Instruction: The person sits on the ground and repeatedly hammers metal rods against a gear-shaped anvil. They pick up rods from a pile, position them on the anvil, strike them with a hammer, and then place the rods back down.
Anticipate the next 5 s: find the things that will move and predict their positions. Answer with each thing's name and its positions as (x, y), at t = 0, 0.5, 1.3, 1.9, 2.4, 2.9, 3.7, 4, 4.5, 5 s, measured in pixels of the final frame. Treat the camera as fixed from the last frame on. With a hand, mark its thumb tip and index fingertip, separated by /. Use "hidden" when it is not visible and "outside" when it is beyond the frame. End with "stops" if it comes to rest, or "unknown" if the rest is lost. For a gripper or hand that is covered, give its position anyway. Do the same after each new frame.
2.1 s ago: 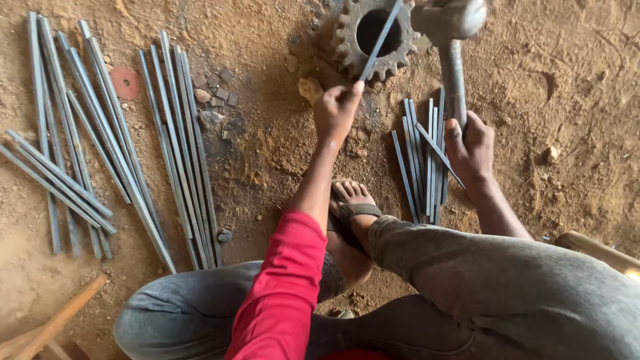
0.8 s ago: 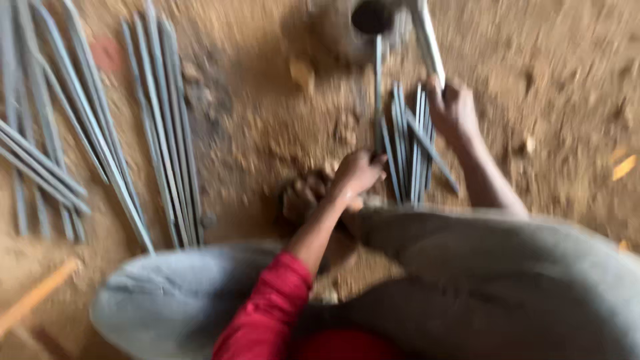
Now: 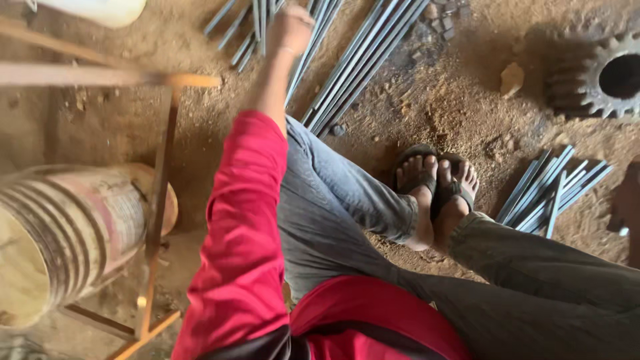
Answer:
metal hammer: (628, 215) outside (604, 145) (602, 140) (607, 139) (607, 141) (604, 141) (595, 143) (589, 142) (581, 145)
bunch of short steel rods: (262, 20) outside outside outside outside (441, 62) (426, 68) stops
short steel rod: hidden hidden hidden hidden hidden hidden (360, 32) (458, 68) (602, 10) (530, 97)
left hand: (313, 19)/(318, 20) (278, 8)/outside outside outside outside/(358, 5) (421, 91)/(405, 90) (347, 62)/(344, 61) (440, 103)/(445, 112) (557, 72)/(557, 80) (541, 95)/(543, 104)
right hand: (615, 150)/(600, 173) (621, 162)/(615, 192) (580, 185)/(572, 208) (574, 178)/(571, 203) (576, 180)/(568, 201) (575, 179)/(567, 203) (567, 178)/(551, 203) (563, 181)/(549, 203) (558, 178)/(542, 196) (549, 178)/(538, 191)

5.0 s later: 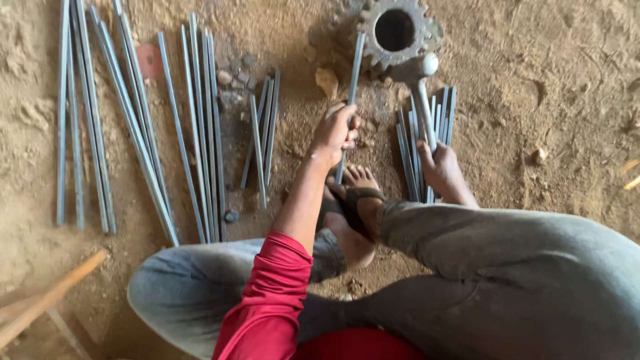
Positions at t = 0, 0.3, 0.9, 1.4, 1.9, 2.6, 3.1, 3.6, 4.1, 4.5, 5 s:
metal hammer: (422, 102) (423, 103) (466, 63) outside outside (428, 77) (429, 87) (429, 92) (430, 79) (506, 87) (452, 66)
short steel rod: (350, 105) (381, 22) (374, 56) (377, 55) (377, 65) (411, 23) (403, 30) (397, 35) (391, 40) (389, 42) (386, 44)
left hand: (355, 99)/(363, 103) (369, 68)/(372, 74) (351, 107)/(355, 127) (355, 96)/(357, 122) (353, 101)/(352, 125) (399, 54)/(413, 54) (404, 47)/(410, 48) (403, 46)/(409, 43) (376, 77)/(380, 84) (373, 59)/(378, 75) (366, 74)/(371, 86)
right hand: (420, 144)/(424, 156) (417, 136)/(421, 135) (454, 124)/(446, 129) (469, 49)/(464, 57) (493, 29)/(480, 46) (428, 124)/(432, 131) (429, 126)/(430, 133) (431, 129)/(431, 133) (426, 130)/(427, 141) (459, 127)/(449, 130) (445, 104)/(445, 109)

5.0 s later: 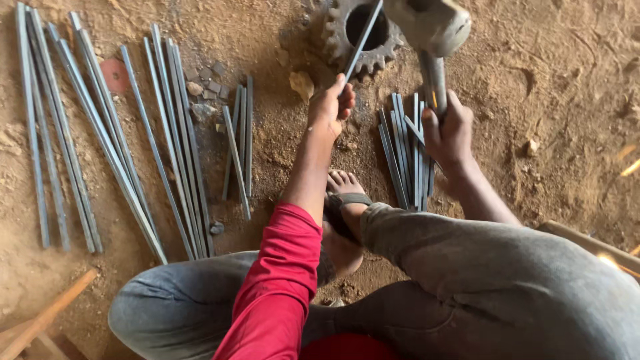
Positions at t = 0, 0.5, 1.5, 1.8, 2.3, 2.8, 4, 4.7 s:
metal hammer: (432, 62) (411, 82) (409, 88) (408, 87) (455, 73) (417, 67) (409, 94) (448, 68)
short steel rod: (362, 42) (358, 39) (363, 54) (365, 60) (362, 32) (355, 21) hidden (354, 67)
left hand: (343, 75)/(350, 87) (340, 84)/(345, 88) (368, 47)/(383, 45) (359, 75)/(372, 86) (357, 45)/(348, 75) (354, 46)/(349, 75) (377, 53)/(390, 54) (337, 113)/(331, 109)
right hand: (427, 103)/(428, 108) (415, 125)/(417, 133) (411, 132)/(415, 139) (410, 133)/(413, 138) (434, 127)/(430, 134) (418, 120)/(420, 130) (412, 134)/(415, 142) (436, 120)/(437, 131)

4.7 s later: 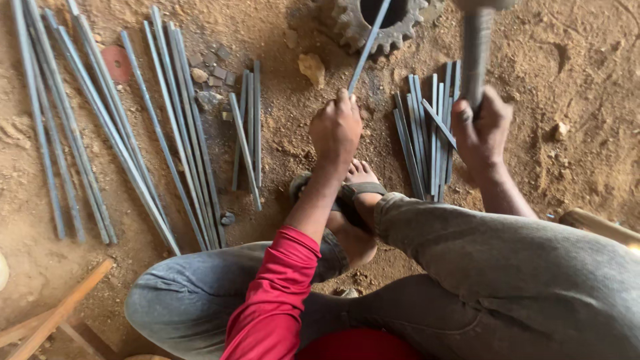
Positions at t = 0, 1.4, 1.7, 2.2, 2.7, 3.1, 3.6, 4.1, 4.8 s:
metal hammer: (476, 42) (431, 54) (436, 62) (435, 63) (433, 56) (501, 51) (469, 18) (442, 36) (423, 63)
short steel rod: (369, 45) (401, 9) (413, 25) (393, 27) (378, 28) (380, 6) outside (383, 4) (383, 28)
left hand: (351, 96)/(344, 92) (395, 32)/(416, 34) (397, 23)/(412, 28) (392, 26)/(406, 22) (365, 70)/(369, 77) (374, 21)/(322, 20) (373, 26)/(333, 19) (359, 40)/(353, 66) (367, 55)/(374, 45)
right hand: (461, 101)/(462, 113) (429, 108)/(433, 119) (430, 110)/(435, 120) (430, 108)/(435, 118) (432, 112)/(435, 122) (467, 110)/(459, 117) (459, 86)/(459, 98) (445, 81)/(443, 91) (427, 113)/(431, 125)

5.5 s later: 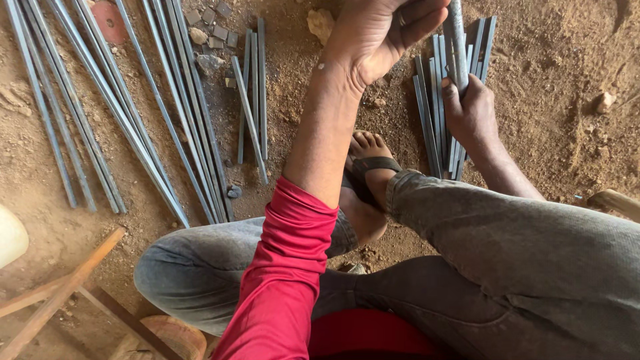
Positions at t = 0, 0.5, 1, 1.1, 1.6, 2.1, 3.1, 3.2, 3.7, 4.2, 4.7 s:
metal hammer: (456, 35) (456, 33) (601, 7) outside outside (460, 5) (464, 21) (464, 22) (466, 9) outside outside
left hand: outside outside (379, 47)/(371, 71) (378, 50)/(371, 74) (374, 59)/(370, 81) (400, 22)/(411, 33) outside outside (386, 7)/(380, 19) outside/(382, 14) (364, 63)/(360, 79)
right hand: (447, 81)/(453, 96) (451, 81)/(453, 95) (538, 65)/(506, 70) (522, 48)/(497, 59) outside/(511, 10) (465, 71)/(469, 82) (458, 73)/(463, 88) (459, 73)/(463, 87) (469, 73)/(467, 89) (482, 43)/(480, 55) (485, 30)/(476, 47)

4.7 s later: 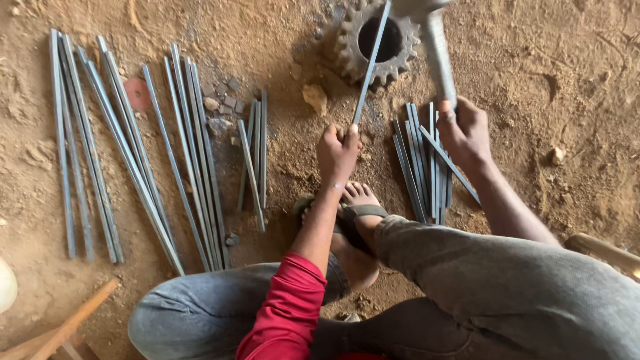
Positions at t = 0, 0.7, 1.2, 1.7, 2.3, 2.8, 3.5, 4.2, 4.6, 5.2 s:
metal hammer: (437, 50) (426, 87) (421, 101) (420, 102) (420, 92) (442, 59) (409, 75) (415, 104) (415, 104) (414, 112)
short steel rod: (372, 62) (371, 73) (397, 66) (400, 65) (376, 58) (378, 74) (389, 174) stops
short steel rod: (252, 176) (252, 176) (252, 176) (252, 176) (252, 176) (252, 176) (248, 162) (376, 28) (378, 61) (396, 58)
left hand: (351, 127)/(348, 139) (354, 117)/(370, 120) (385, 71)/(400, 66) (384, 65)/(398, 73) (354, 116)/(348, 133) (366, 137)/(359, 158) (264, 186)/(249, 188) (359, 85)/(359, 84) (373, 102)/(381, 101) (381, 57)/(396, 59)
right hand: (446, 103)/(442, 115) (432, 135)/(438, 145) (425, 141)/(431, 153) (422, 141)/(428, 152) (426, 147)/(426, 156) (443, 112)/(440, 116) (419, 119)/(424, 137) (422, 147)/(427, 154) (418, 149)/(421, 157) (414, 149)/(419, 157)

